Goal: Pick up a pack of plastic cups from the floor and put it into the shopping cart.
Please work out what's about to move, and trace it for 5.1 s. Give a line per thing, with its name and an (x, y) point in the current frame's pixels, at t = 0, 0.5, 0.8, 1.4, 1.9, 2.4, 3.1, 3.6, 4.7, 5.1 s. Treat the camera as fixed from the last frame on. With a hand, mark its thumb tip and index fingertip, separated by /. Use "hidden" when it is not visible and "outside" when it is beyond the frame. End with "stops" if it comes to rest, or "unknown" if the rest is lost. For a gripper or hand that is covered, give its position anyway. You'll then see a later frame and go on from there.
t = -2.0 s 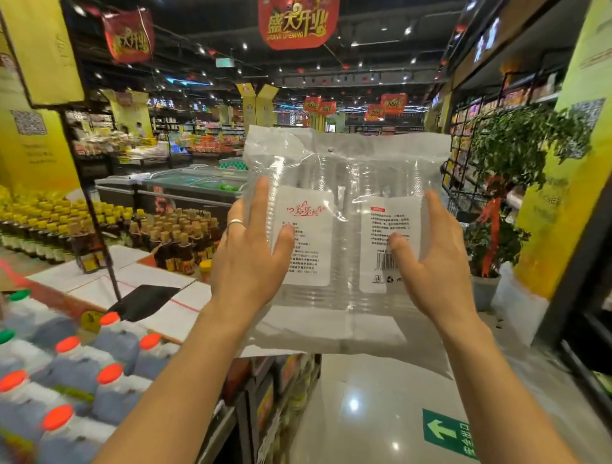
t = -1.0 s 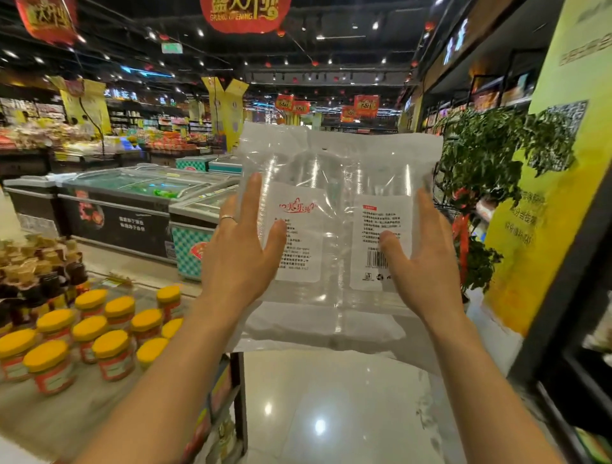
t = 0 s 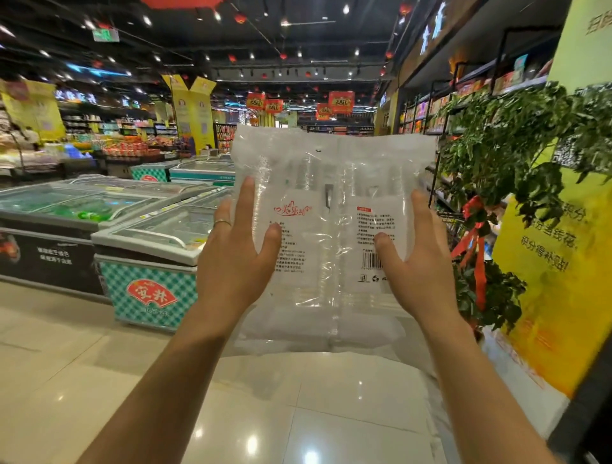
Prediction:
clear pack of plastic cups: (331, 243) (375, 199) (380, 194) (358, 176) (335, 171) (319, 169) (284, 173) (257, 187) (241, 218) (243, 212)
left hand: (275, 221)/(246, 171) (354, 182)/(335, 154) (363, 178)/(348, 155) (341, 164)/(331, 149) (321, 162)/(313, 149) (309, 163)/(301, 153) (274, 172)/(266, 164) (247, 188)/(238, 182) (232, 218)/(221, 216) (231, 214)/(220, 213)
right hand: (382, 231)/(418, 187) (411, 187)/(430, 160) (410, 182)/(425, 160) (377, 167)/(388, 152) (350, 163)/(358, 151) (330, 164)/(335, 154) (289, 170)/(290, 163) (260, 187)/(257, 180) (243, 214)/(241, 213) (242, 206)/(238, 205)

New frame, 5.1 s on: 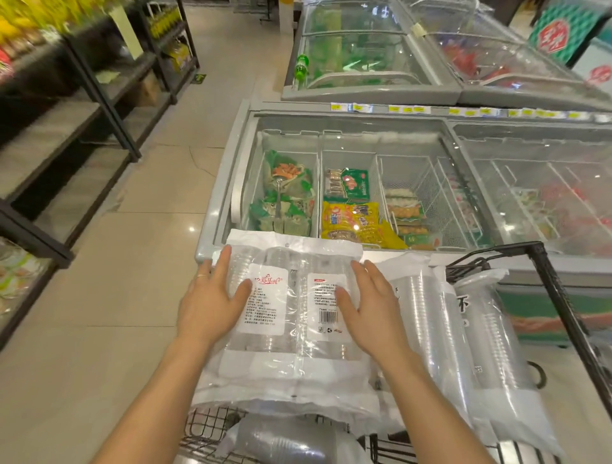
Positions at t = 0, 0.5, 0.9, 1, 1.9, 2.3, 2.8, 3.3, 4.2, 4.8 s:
clear pack of plastic cups: (295, 311) (272, 343) (272, 343) hidden hidden hidden hidden hidden hidden hidden
left hand: (249, 278)/(225, 245) (55, 254)/(12, 190) unknown
right hand: (339, 285)/(354, 257) (180, 219)/(208, 155) unknown

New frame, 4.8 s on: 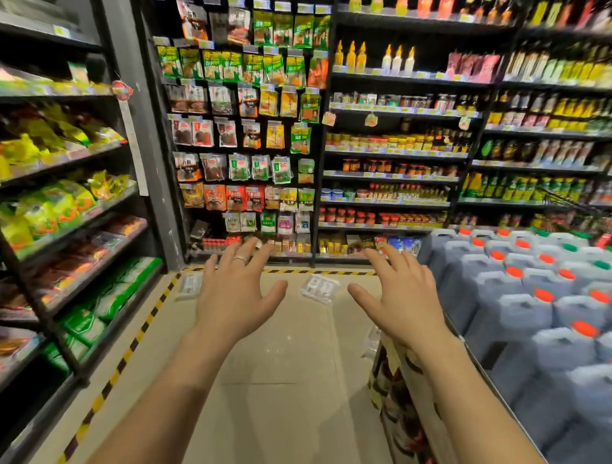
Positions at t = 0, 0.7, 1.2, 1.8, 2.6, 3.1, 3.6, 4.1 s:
left hand: (285, 276)/(270, 240) (289, 189)/(286, 175) (318, 179)/(315, 168) (330, 176)/(327, 173) (322, 206)/(320, 207) (320, 250)/(318, 248) (316, 277)/(315, 274) (319, 275)/(318, 272)
right hand: (351, 279)/(365, 247) (313, 191)/(326, 180) (332, 178)/(340, 173) (341, 178)/(348, 175) (333, 205)/(340, 208) (332, 254)/(339, 254) (330, 283)/(337, 282) (332, 281)/(340, 279)

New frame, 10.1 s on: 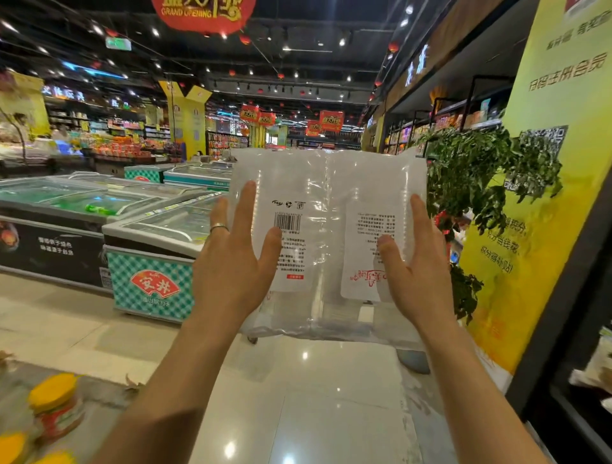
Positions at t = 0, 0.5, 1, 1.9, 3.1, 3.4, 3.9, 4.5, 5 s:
clear pack of plastic cups: (327, 245) (298, 200) (317, 191) (321, 184) (291, 178) (288, 178) (274, 180) (260, 195) (259, 202)
left hand: (274, 223)/(245, 179) (269, 187)/(253, 160) (298, 182)/(288, 163) (308, 178)/(302, 168) (283, 176)/(277, 168) (281, 176)/(275, 169) (268, 180)/(261, 174) (255, 196)/(246, 196) (255, 203)/(246, 206)
right hand: (386, 232)/(419, 191) (334, 195)/(351, 171) (340, 187)/(351, 171) (335, 182)/(342, 172) (299, 176)/(302, 169) (294, 175)/(295, 168) (280, 177)/(280, 170) (263, 189)/(260, 183) (261, 197)/(257, 193)

